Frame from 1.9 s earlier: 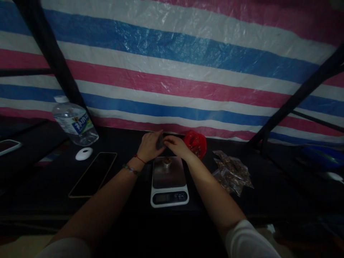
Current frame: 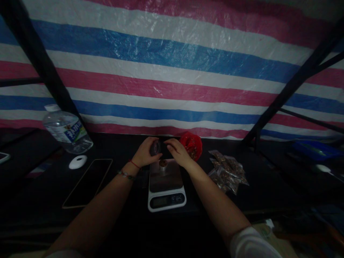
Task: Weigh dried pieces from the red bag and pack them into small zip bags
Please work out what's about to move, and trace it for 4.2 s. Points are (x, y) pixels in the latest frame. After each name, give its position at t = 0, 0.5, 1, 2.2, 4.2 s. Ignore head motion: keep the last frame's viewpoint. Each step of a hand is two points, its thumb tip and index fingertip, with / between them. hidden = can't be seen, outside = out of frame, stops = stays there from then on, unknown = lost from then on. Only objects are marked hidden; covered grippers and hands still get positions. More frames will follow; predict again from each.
small clear measuring cup: (163, 165) (165, 158) (171, 150) (169, 146) (195, 150)
left hand: (161, 154)/(159, 139) (160, 150)/(155, 140) (167, 157)/(165, 145) (161, 149)/(160, 142) (193, 154)/(189, 149)
right hand: (167, 146)/(162, 143) (165, 162)/(162, 154) (167, 154)/(169, 145) (171, 152)/(169, 140) (195, 153)/(191, 151)

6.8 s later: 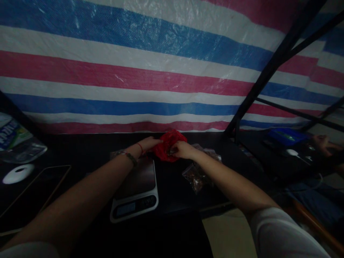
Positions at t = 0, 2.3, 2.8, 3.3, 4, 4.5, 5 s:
small clear measuring cup: (173, 150) (169, 148) (171, 145) (169, 148) (166, 145) (168, 152) (167, 151)
right hand: (175, 155)/(173, 154) (168, 152)/(166, 146) (170, 147)/(169, 140) (169, 151)/(166, 146) (166, 149)/(162, 142) (170, 156)/(165, 151) (168, 156)/(166, 152)

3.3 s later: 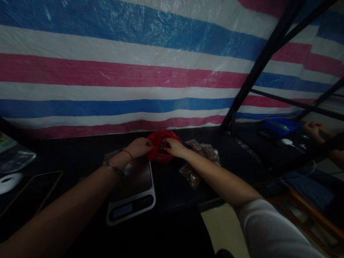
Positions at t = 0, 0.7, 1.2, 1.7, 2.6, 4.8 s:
left hand: (153, 148)/(152, 151) (152, 144)/(153, 141) unknown

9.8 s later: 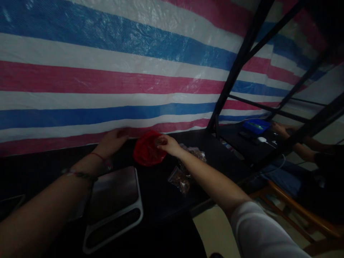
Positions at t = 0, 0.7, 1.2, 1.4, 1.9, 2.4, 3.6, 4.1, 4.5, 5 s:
small clear measuring cup: (160, 143) (116, 182) (116, 182) (116, 182) (116, 182) (116, 183) (101, 151) (100, 149) (116, 156) (111, 183)
small zip bag with dried pieces: (104, 166) (104, 166) (104, 166) (104, 166) (102, 168) (100, 165) (85, 161) (87, 158) (76, 171) (64, 172)
right hand: (158, 147)/(157, 140) (119, 175)/(114, 162) (130, 158)/(130, 159) (133, 156)/(130, 157) (137, 155)/(130, 150) (112, 192)/(108, 176) (96, 159)/(89, 152) (96, 154)/(87, 144) (113, 164)/(105, 149) (103, 166)/(97, 153)

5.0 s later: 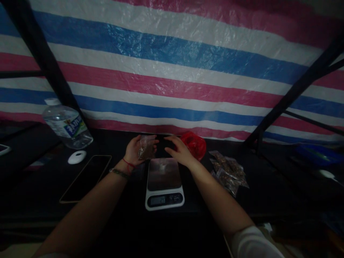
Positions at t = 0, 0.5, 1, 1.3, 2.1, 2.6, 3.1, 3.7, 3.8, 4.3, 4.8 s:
small zip bag with dried pieces: (146, 147) (153, 141) (156, 139) (157, 141) (155, 145) (156, 147) (156, 149) (164, 141) (176, 136) (188, 144) (187, 148)
empty clear zip bag: (138, 174) (138, 174) (138, 174) (138, 174) (138, 174) (138, 174) (138, 174) (138, 174) (135, 171) (132, 152) (123, 144)
left hand: (142, 135)/(155, 137) (147, 139)/(156, 140) (156, 145)/(155, 142) (153, 140)/(151, 140) (152, 141)/(150, 141) (154, 143)/(153, 144) (154, 144)/(154, 144) (150, 142)/(151, 143) (137, 167)/(140, 160) (131, 150)/(128, 151) (135, 138)/(131, 144)
right hand: (164, 150)/(162, 139) (157, 136)/(156, 137) (162, 133)/(162, 131) (160, 137)/(159, 137) (159, 140)/(157, 141) (156, 143)/(155, 143) (157, 143)/(156, 143) (170, 136)/(169, 137) (183, 135)/(181, 135) (195, 138)/(193, 138) (193, 139)/(191, 139)

